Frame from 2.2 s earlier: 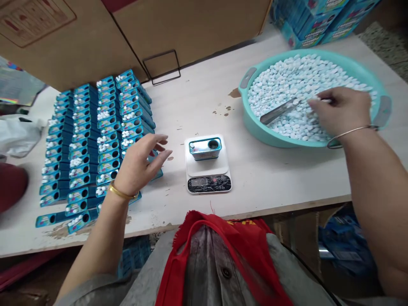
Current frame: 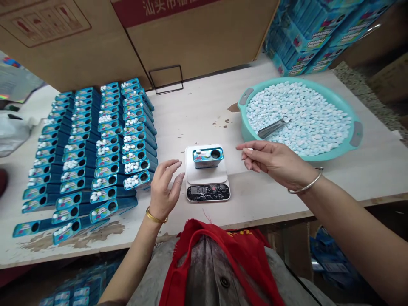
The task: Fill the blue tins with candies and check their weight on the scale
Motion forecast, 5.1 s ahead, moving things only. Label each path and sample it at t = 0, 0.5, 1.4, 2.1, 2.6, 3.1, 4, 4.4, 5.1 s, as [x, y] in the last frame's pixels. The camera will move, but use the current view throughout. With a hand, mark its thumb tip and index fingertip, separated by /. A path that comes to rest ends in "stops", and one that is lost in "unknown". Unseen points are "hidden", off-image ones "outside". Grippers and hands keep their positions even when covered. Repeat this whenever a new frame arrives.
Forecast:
blue candy tin: [208, 157] [208, 157] [202, 139] [184, 83] [187, 82] stops
blue candy tin: [138, 181] [138, 181] [138, 181] [139, 179] [140, 179] [179, 163] [208, 155] stops
left hand: [182, 174]/[184, 165] [197, 170]/[197, 154] [205, 141]/[203, 133] [185, 82]/[188, 71] [152, 181]/[146, 177] [181, 170]/[173, 172] [171, 156]/[169, 152] [184, 166]/[182, 157] [200, 160]/[201, 153]
right hand: [241, 150]/[237, 150] [220, 146]/[215, 149] [288, 119]/[280, 122] [268, 141]/[276, 137] unknown

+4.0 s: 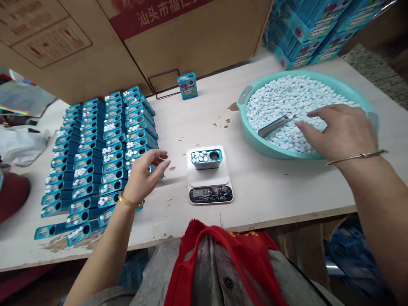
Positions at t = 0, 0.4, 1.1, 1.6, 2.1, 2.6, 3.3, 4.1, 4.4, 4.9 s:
blue candy tin: [207, 158] [207, 158] [207, 158] [207, 158] [207, 158] [207, 158] [207, 158] [184, 90] [187, 93] [187, 93]
blue candy tin: [139, 172] [139, 172] [139, 172] [139, 172] [139, 172] [139, 172] [139, 172] [139, 172] [139, 172] [147, 175]
handful of white candies: [200, 157] [200, 157] [200, 157] [201, 156] [215, 180] [231, 201] [236, 178] [249, 179] [251, 181] [250, 187]
left hand: [169, 161]/[168, 157] [183, 170]/[181, 161] [198, 164]/[199, 157] [200, 165]/[202, 165] [176, 161]/[177, 157] [174, 172]/[175, 172] [207, 169]/[214, 153] [185, 88]/[185, 80] [173, 107]/[173, 101] [150, 178]/[148, 180]
right hand: [297, 123]/[305, 116] [257, 142]/[253, 139] [213, 166]/[208, 174] [207, 167]/[200, 167] [218, 173]/[214, 179] [224, 188]/[221, 194] [229, 160]/[222, 165] [246, 165]/[237, 170] [247, 171]/[242, 175] [243, 177]/[242, 182]

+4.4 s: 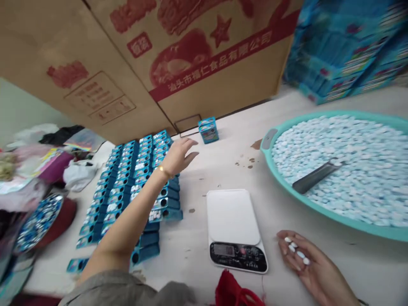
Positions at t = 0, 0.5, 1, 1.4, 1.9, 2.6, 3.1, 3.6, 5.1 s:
blue candy tin: [164, 214] [170, 222] [242, 217] [237, 214] [237, 214] [237, 214] [237, 214] [237, 214] [222, 170]
handful of white candies: [298, 252] [297, 259] [300, 262] [309, 261] [284, 256] [249, 249] [238, 244] [298, 267] [283, 245]
left hand: [197, 154]/[197, 148] [172, 227]/[170, 228] [245, 225]/[240, 219] [215, 232]/[210, 222] [196, 243]/[196, 234] [224, 226]/[226, 218] [231, 237]/[235, 234] [196, 213]/[196, 203] [226, 175]/[227, 163]
right hand: [290, 236]/[282, 237] [284, 244]/[283, 248] [296, 251]/[286, 248] [304, 250]/[293, 246] [289, 262]/[285, 257] [239, 236]/[234, 240] [233, 229]/[228, 236] [285, 251]/[277, 245] [273, 224]/[263, 225]

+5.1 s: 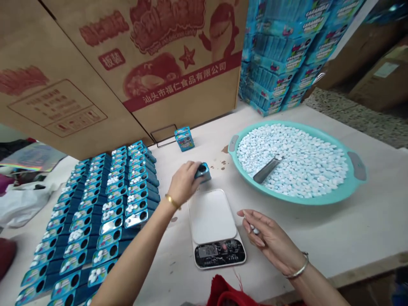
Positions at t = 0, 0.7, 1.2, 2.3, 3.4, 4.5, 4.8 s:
blue candy tin: [201, 173] [188, 145] stops
blue candy tin: [140, 218] [140, 218] [175, 220] [215, 209] [215, 209] [199, 160] [188, 148]
handful of white candies: [254, 229] [259, 238] [258, 254] [260, 231] [239, 243] [258, 229] [260, 230]
left hand: [204, 177]/[204, 166] [164, 189]/[162, 182] [178, 226]/[175, 225] [177, 226]/[175, 218] [216, 242]/[212, 220] [199, 165]/[197, 157] [190, 150]/[187, 142]
right hand: [244, 211]/[238, 216] [246, 221]/[241, 223] [246, 239]/[242, 238] [248, 228]/[248, 224] [230, 224]/[225, 231] [251, 212]/[244, 218] [252, 213]/[246, 218]

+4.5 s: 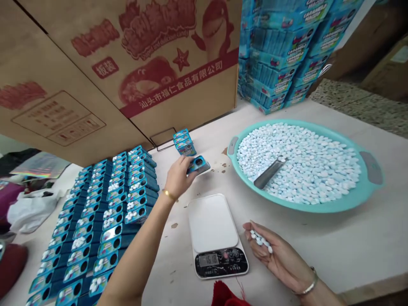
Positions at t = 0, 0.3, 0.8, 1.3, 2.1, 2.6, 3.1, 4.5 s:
blue candy tin: [198, 166] [187, 153] [190, 156] stops
blue candy tin: [138, 215] [138, 215] [143, 219] [208, 225] [213, 220] stops
handful of white candies: [261, 241] [263, 242] [253, 260] [279, 274] [272, 266] [250, 251] [233, 259] [271, 263]
left hand: [197, 172]/[196, 163] [189, 155]/[186, 147] [150, 222]/[146, 220] [208, 228]/[204, 228] [172, 241]/[171, 232] [185, 241]/[186, 229] [203, 236]/[206, 228] [178, 226]/[176, 223]
right hand: [252, 223]/[245, 228] [253, 223]/[248, 228] [241, 241]/[238, 246] [265, 254]/[260, 253] [256, 250]/[254, 246] [235, 233]/[232, 232] [219, 241]/[218, 245] [257, 243]/[254, 246]

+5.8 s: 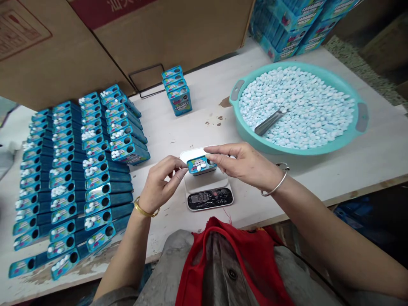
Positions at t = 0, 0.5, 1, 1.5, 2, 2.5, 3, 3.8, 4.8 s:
blue candy tin: [201, 165] [201, 165] [201, 165] [201, 165] [183, 113] stops
blue candy tin: [129, 152] [129, 152] [129, 152] [129, 152] [129, 152] [129, 152] [140, 161] [205, 167] [205, 167]
handful of white candies: hidden [263, 165] [260, 187] [251, 190] [250, 185] [248, 190] [259, 203] [255, 195] hidden
left hand: [187, 171]/[188, 173] [181, 174]/[182, 172] [192, 181]/[194, 171] [209, 173]/[212, 158] [188, 116]/[183, 107] [150, 140]/[143, 136] [147, 159]/[145, 161] [181, 150]/[182, 147] [168, 182]/[169, 174]
right hand: [206, 157]/[201, 152] [253, 150]/[246, 153] [253, 172]/[246, 173] [244, 175]/[235, 179] [244, 169]/[235, 176] [240, 175]/[232, 180] [250, 185]/[240, 189] [247, 181]/[238, 183] [219, 169]/[227, 176]

